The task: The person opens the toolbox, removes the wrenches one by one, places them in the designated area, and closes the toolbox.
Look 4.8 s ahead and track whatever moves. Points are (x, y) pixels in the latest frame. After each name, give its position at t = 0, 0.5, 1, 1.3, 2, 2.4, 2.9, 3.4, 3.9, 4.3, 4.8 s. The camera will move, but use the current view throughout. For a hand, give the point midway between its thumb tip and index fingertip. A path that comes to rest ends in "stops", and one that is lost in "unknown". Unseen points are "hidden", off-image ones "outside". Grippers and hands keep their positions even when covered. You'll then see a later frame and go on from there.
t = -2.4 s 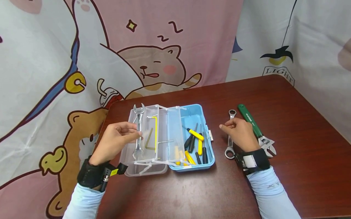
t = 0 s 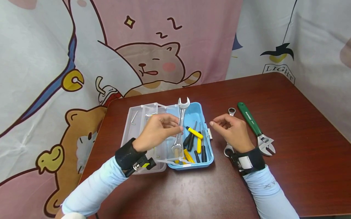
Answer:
silver double open-end wrench: (180, 125) (185, 124) (189, 124) (191, 123) (195, 123) (198, 123) (200, 123) (202, 123) (204, 123) (207, 123) (208, 121)
left hand: (181, 128) (185, 127) (189, 127) (191, 127) (195, 126) (198, 126) (201, 125) (203, 126) (205, 126) (208, 126) (209, 125)

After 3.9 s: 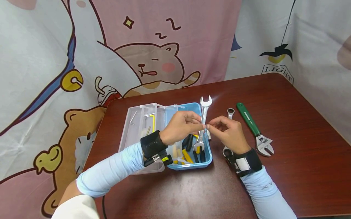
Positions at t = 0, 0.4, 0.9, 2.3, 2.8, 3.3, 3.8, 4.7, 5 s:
silver double open-end wrench: (203, 123) (206, 123) (206, 122) (207, 117) stops
left hand: (204, 126) (206, 126) (207, 125) (208, 121) (210, 120) (210, 119) (211, 119) (211, 122) (209, 123)

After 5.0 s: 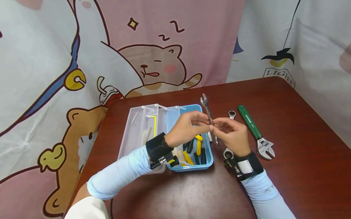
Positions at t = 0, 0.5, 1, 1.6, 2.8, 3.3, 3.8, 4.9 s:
silver double open-end wrench: (211, 119) (213, 117) (215, 117) (216, 117) (229, 114) (242, 112) (256, 117) (281, 124)
left hand: (211, 125) (179, 121) (104, 123) (104, 140) (114, 143) stops
right hand: (213, 126) (216, 122) (218, 120) (220, 120) (232, 114) (245, 111) (259, 116) (287, 126)

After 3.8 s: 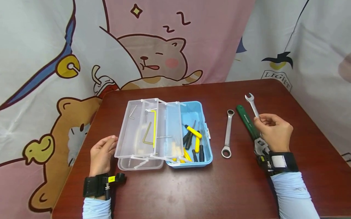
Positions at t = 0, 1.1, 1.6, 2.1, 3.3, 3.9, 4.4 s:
silver double open-end wrench: (258, 118) (280, 125) (276, 127) (275, 131) stops
left hand: (113, 137) (112, 137) (111, 138) (113, 138) (121, 141) (125, 143) (124, 143)
right hand: (260, 117) (285, 128) (281, 131) (279, 137) (226, 125) (205, 124) (204, 124)

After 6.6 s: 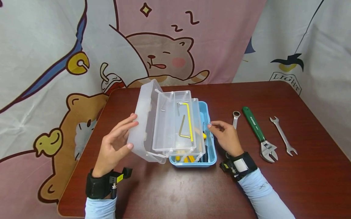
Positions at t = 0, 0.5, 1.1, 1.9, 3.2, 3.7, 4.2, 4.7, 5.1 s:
blue toolbox with clear lid: (172, 127) (176, 127) (182, 127) (187, 127) (189, 127) stops
left hand: (133, 134) (144, 137) (161, 137) (179, 138) (195, 142) (198, 143) (200, 145) (203, 146) (204, 147)

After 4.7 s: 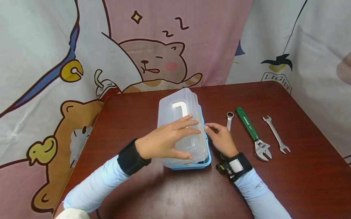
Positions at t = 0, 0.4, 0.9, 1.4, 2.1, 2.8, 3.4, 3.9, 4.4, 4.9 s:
left hand: (195, 146) (197, 148) (198, 148) (200, 149) (203, 150) (205, 152) stops

